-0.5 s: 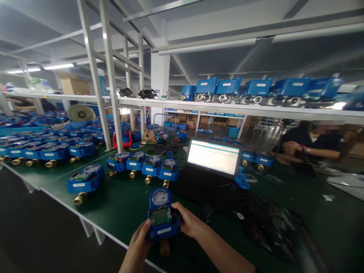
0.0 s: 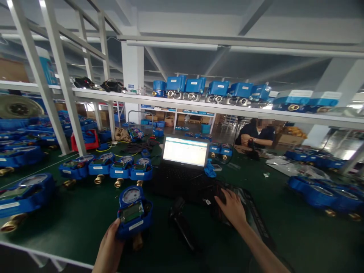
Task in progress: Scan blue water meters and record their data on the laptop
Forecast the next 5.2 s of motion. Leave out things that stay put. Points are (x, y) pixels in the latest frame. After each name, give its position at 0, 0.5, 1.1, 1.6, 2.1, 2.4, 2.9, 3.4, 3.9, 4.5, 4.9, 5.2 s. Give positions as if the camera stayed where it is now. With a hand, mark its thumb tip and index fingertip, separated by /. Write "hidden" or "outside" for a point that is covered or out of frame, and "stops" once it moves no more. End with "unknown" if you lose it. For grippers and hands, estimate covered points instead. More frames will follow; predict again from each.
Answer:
black computer mouse: (223, 202) (223, 204) (223, 204) (224, 203) (230, 204) (231, 205) (230, 206) (230, 207) (267, 185) (243, 206) (249, 204) (247, 207)
left hand: (117, 218)/(122, 215) (130, 221)/(119, 207) (130, 225)/(120, 212) (129, 225)/(120, 212) (129, 224)/(119, 212) (129, 224)/(119, 212) (130, 223)/(120, 212) (129, 223)/(120, 212) (130, 223)/(119, 212) (128, 225)/(117, 213) stops
right hand: (215, 197)/(218, 190) (220, 205)/(220, 195) (219, 203)/(220, 194) (220, 203)/(221, 194) (228, 205)/(227, 196) (228, 206)/(226, 196) (227, 206)/(225, 197) (227, 207)/(224, 197) (260, 186)/(266, 176) (241, 206)/(241, 197) (244, 205)/(246, 194) (244, 205)/(246, 194)

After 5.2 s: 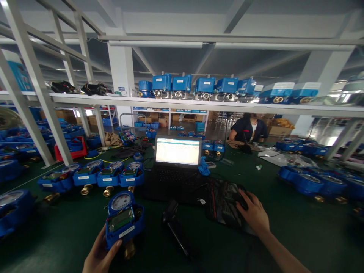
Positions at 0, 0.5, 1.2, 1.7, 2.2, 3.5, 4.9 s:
black computer mouse: (242, 202) (244, 201) (239, 199) (224, 207) (224, 208) (223, 208) (228, 218)
right hand: (239, 200)/(240, 190) (239, 201)/(241, 190) (234, 199)/(234, 190) (222, 207)/(219, 197) (221, 208)/(219, 197) (221, 208)/(219, 198) (174, 240)/(176, 216)

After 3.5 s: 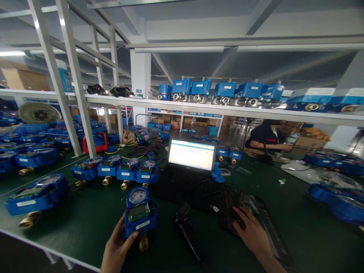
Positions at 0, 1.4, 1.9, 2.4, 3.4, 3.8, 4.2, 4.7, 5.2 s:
black computer mouse: (239, 219) (247, 230) (247, 230) (247, 230) (239, 219) stops
right hand: (236, 219)/(233, 208) (185, 242)/(188, 219) unknown

